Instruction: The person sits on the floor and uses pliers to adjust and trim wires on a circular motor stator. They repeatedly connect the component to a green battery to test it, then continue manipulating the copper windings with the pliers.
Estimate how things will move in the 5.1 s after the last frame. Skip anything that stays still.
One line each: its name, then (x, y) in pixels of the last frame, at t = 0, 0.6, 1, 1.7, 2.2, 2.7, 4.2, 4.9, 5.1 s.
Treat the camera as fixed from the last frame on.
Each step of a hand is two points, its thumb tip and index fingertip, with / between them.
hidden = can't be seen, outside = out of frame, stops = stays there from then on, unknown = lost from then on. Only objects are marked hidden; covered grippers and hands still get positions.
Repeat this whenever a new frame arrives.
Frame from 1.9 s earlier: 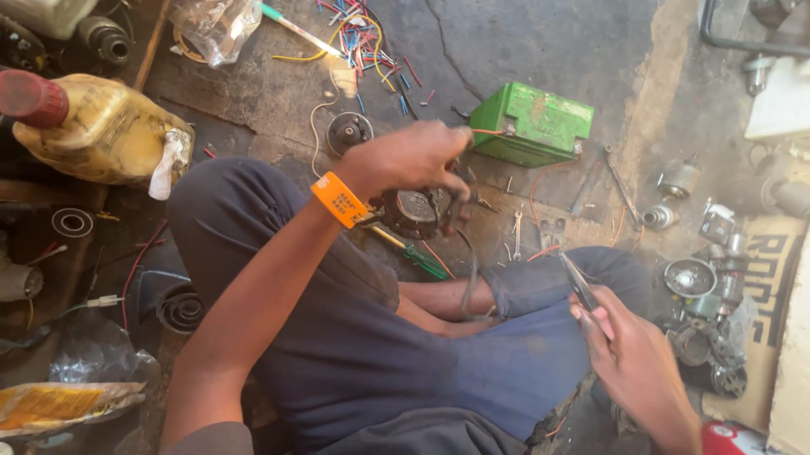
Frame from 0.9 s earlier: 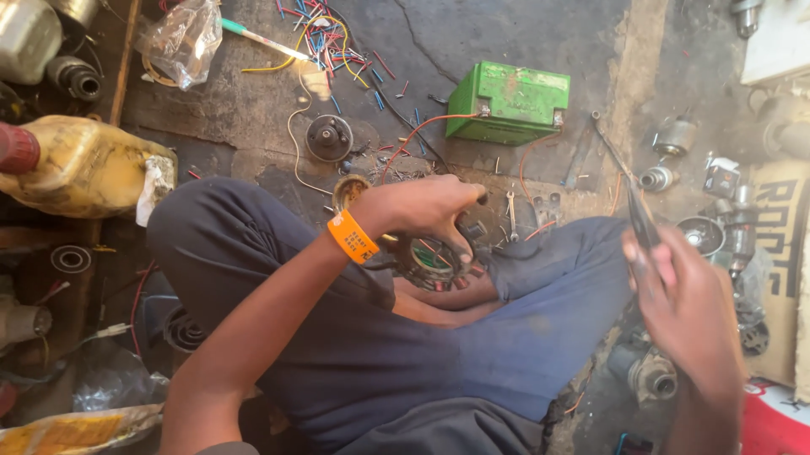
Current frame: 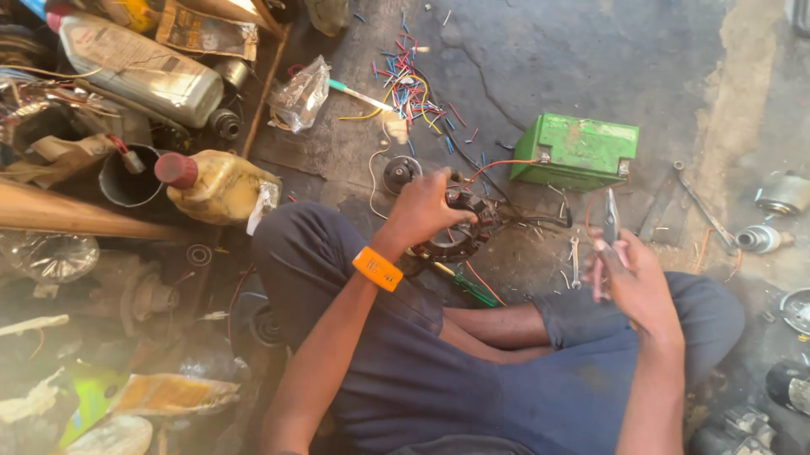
circular motor stator with black cable: (456, 222) (482, 227) (498, 226) (530, 243) (502, 267) (502, 294) hidden hidden (507, 198)
red-handled needle-nose pliers: (611, 233) (634, 230) (596, 241) (608, 231) (590, 231) (588, 240) hidden hidden (558, 186)
left hand: (474, 217)/(450, 184) (490, 222)/(487, 180) (500, 240)/(500, 188) (519, 260)/(527, 228) (521, 261)/(516, 198) (517, 295)/(525, 236) unknown
right hand: (598, 243)/(592, 236) (619, 231)/(629, 204) (584, 244)/(585, 217) (597, 242)/(594, 210) (572, 247)/(568, 220) (548, 252)/(560, 239) (514, 119)/(520, 116) (516, 169)/(518, 168) (550, 182)/(537, 187)

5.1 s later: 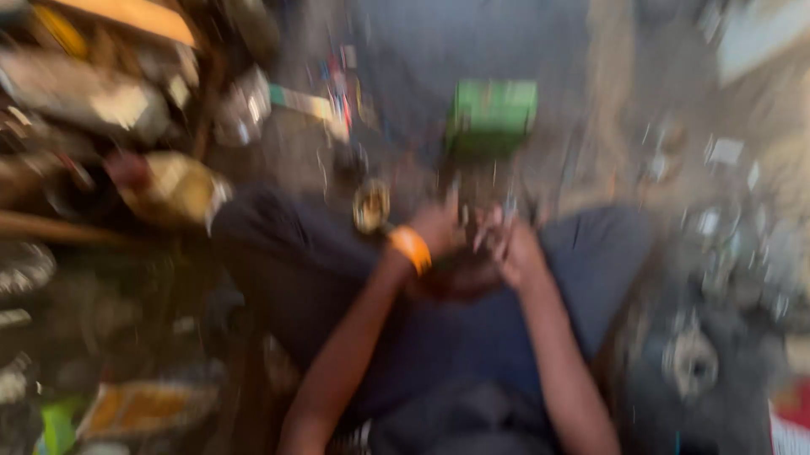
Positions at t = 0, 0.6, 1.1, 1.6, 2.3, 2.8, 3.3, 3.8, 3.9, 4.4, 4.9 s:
circular motor stator with black cable: (466, 230) (442, 211) (440, 216) (444, 202) (438, 199) (435, 200) (442, 206) (441, 205) (437, 206) (438, 213) (443, 214)
red-handled needle-nose pliers: (509, 217) (482, 205) (467, 207) (469, 198) (467, 200) (462, 199) stops
left hand: (468, 238)/(456, 191) (429, 196)/(423, 167) (437, 195)/(428, 166) (441, 192)/(429, 162) (442, 185)/(433, 166) (436, 179)/(427, 170) (444, 184)/(436, 172) (443, 185)/(433, 171) (444, 186)/(432, 173) (441, 187)/(423, 165) (443, 198)/(430, 172)
right hand: (501, 214)/(491, 220) (486, 229)/(482, 204) (476, 220)/(470, 195) (478, 217)/(477, 196) (475, 221)/(472, 199) (469, 224)/(468, 197) (464, 215)/(463, 210) (467, 216)/(464, 208) (466, 216)/(463, 206) (454, 212)/(456, 219) (454, 213)/(456, 216)

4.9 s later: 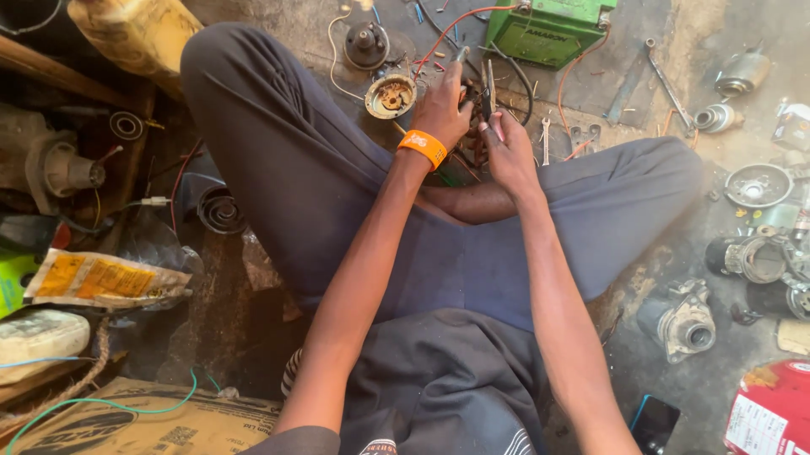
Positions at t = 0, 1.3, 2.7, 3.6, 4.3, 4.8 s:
circular motor stator with black cable: (468, 124) (459, 127) (454, 117) (452, 127) (443, 121) (444, 125)
red-handled needle-nose pliers: (491, 105) (508, 111) (492, 112) (487, 119) (541, 114) (533, 121)
left hand: (472, 103)/(462, 65) (455, 101)/(452, 61) (449, 101)/(448, 57) (461, 95)/(446, 60) (438, 75)/(429, 63) (439, 77)/(433, 65)
right hand: (482, 125)/(483, 128) (501, 132)/(501, 133) (490, 135)/(497, 119) (486, 129)/(473, 131) (543, 117)/(528, 118) (543, 131)/(523, 126)

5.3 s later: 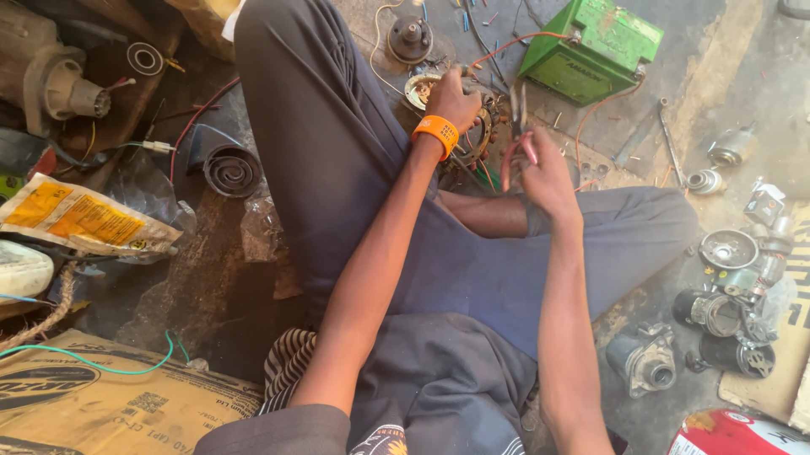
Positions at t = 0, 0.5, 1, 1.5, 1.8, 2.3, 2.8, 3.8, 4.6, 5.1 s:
circular motor stator with black cable: (471, 129) (471, 131) (475, 122) (478, 129) (482, 131) (488, 134) (494, 138) (512, 128) (522, 141) (521, 141)
red-handled needle-nose pliers: (519, 130) (525, 138) (498, 116) (499, 111) (508, 118) (587, 124) (588, 128) (594, 136) (542, 188) (545, 190)
left hand: (474, 91)/(467, 72) (472, 88)/(460, 78) (468, 99)/(458, 77) (481, 102)/(470, 80) (492, 112)/(481, 70) (492, 118)/(487, 86) (497, 119)/(502, 76) (505, 126)/(521, 79) (510, 148)/(529, 105) (511, 145)/(534, 96)
right hand: (526, 162)/(515, 139) (524, 164)/(518, 140) (511, 158)/(506, 115) (498, 143)/(510, 112) (492, 142)/(503, 150) (554, 136)/(564, 144) (583, 130)/(563, 128) (581, 140)/(570, 130) (544, 199)/(536, 199) (556, 200)/(531, 194)

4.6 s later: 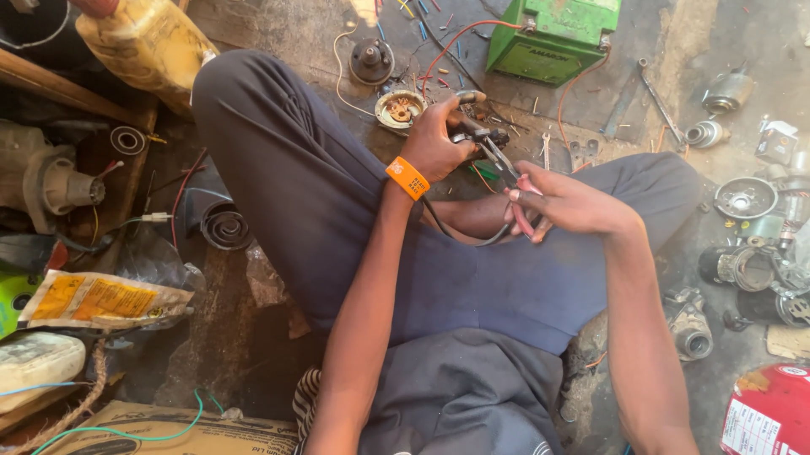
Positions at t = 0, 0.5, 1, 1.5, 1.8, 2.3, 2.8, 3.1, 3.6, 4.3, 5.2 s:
circular motor stator with black cable: (481, 135) (479, 136) (527, 162) (545, 161) (577, 193) (602, 232) (589, 234) (585, 184) (509, 126) (486, 122) (489, 148)
red-handled needle-nose pliers: (509, 179) (513, 181) (650, 165) (674, 168) (700, 167) (737, 183) (677, 167) (648, 120) (555, 143) (542, 168) (537, 181)
left hand: (470, 145)/(480, 98) (470, 142)/(481, 89) (496, 112)/(513, 51) (510, 112)/(540, 52) (531, 226)/(576, 95) (563, 328)/(656, 271) (574, 322)/(612, 238) (550, 203)/(576, 133) (504, 127)/(493, 74) (489, 129)/(478, 82) (493, 156)/(491, 106)
right hand: (511, 191)/(507, 191) (523, 189)/(501, 186) (611, 198)/(622, 155) (608, 200)/(625, 171) (629, 191)/(633, 177) (679, 230)/(668, 197) (664, 230)/(643, 185) (601, 179)/(600, 157) (539, 152)/(547, 149) (547, 178)/(534, 181) (543, 188)/(539, 198)

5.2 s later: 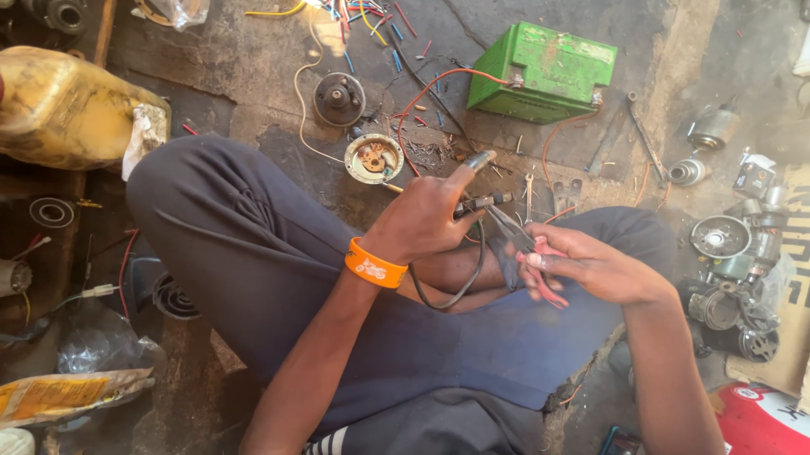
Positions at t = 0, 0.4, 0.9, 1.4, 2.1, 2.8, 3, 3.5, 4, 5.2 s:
circular motor stator with black cable: (476, 205) (487, 225) (481, 221) (466, 246) (467, 266) (420, 311) (388, 308) (396, 313) (418, 313) (468, 311)
red-handled needle-nose pliers: (526, 248) (544, 277) (549, 276) (547, 303) (556, 322) (648, 276) (567, 300) (486, 261) (484, 275) (554, 321)
left hand: (480, 214)/(482, 154) (482, 231)/(491, 195) (473, 235)/(486, 178) (479, 247)/(504, 182) (482, 273)/(519, 215) (428, 296)/(490, 245) (424, 243)/(522, 218) (409, 270)/(503, 231) (400, 248)/(489, 219) (481, 319)/(509, 240)
right hand: (532, 261)/(527, 265) (547, 286)/(535, 293) (558, 282)/(543, 289) (550, 316)/(534, 318) (567, 337)/(541, 333) (623, 292)/(622, 267) (562, 322)/(552, 269) (546, 295)/(481, 227) (510, 305)/(483, 251) (609, 350)/(550, 295)

